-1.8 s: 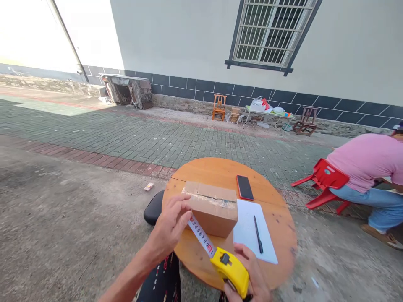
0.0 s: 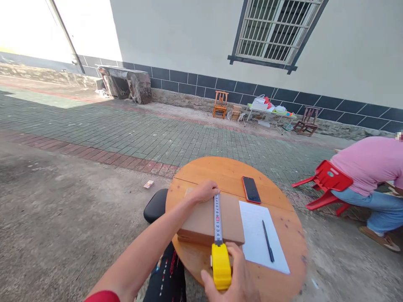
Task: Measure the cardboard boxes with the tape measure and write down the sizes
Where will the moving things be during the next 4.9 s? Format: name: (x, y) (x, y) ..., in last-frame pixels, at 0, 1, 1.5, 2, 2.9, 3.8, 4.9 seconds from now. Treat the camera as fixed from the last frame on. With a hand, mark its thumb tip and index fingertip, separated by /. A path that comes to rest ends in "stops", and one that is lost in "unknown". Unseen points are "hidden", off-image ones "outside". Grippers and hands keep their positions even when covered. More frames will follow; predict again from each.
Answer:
brown cardboard box: (208, 220) (207, 218) (207, 218) (207, 218) (207, 218) (201, 208) (196, 203)
yellow tape measure: (221, 265) (218, 275) (216, 280) (220, 259) (226, 228) (212, 200) (212, 200)
black pen: (268, 241) (268, 241) (268, 241) (268, 241) (268, 241) (268, 241) (300, 243)
left hand: (221, 193)/(218, 190) (215, 193)/(212, 196) (216, 193)/(212, 195) (217, 185)/(214, 191) (194, 256)/(200, 242) (187, 219)/(181, 210) (252, 279)/(258, 266)

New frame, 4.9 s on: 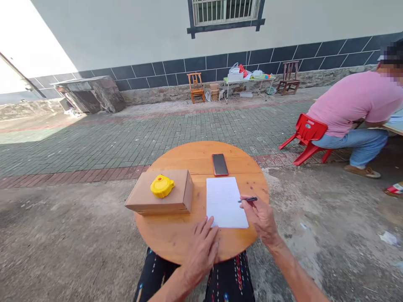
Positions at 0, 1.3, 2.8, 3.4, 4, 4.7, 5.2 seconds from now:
black pen: (249, 200) (231, 209) (232, 210) (232, 209) (235, 209) (232, 210) (231, 209)
left hand: (213, 242)/(219, 230) (217, 236)/(220, 223) stops
right hand: (245, 202)/(240, 198) (219, 205)/(218, 209) stops

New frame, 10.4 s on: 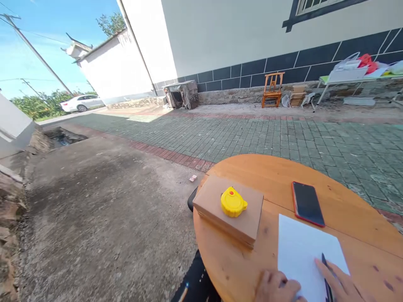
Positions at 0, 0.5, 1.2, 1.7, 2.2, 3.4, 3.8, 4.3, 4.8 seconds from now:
brown cardboard box: (229, 210) (229, 210) (229, 210) (229, 210) (229, 210) (229, 210) (229, 210) (225, 208) (236, 220)
black pen: outside (334, 298) stops
left hand: outside outside outside outside outside outside outside (195, 207)/(195, 197) (202, 221)/(208, 211)

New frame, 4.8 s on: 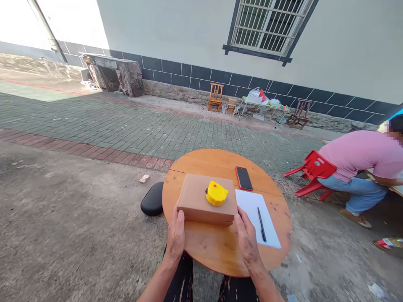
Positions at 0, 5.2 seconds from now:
brown cardboard box: (207, 200) (215, 217)
yellow tape measure: (216, 194) (293, 275)
right hand: (235, 213)/(233, 204) (303, 283)/(279, 251)

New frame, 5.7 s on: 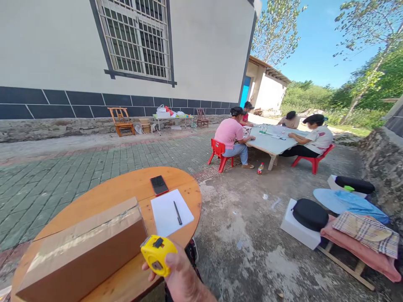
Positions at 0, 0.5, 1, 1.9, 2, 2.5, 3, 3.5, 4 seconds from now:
yellow tape measure: (159, 254) (159, 256) (145, 281) (149, 300) (151, 298) (163, 219) (138, 185) (149, 183) (151, 187)
right hand: (170, 256)/(153, 243) (157, 277)/(153, 246) outside/(144, 259) outside/(149, 286) outside/(150, 289) (157, 226)/(163, 212) (132, 185)/(138, 183) (144, 184)/(148, 183) (147, 188)/(149, 188)

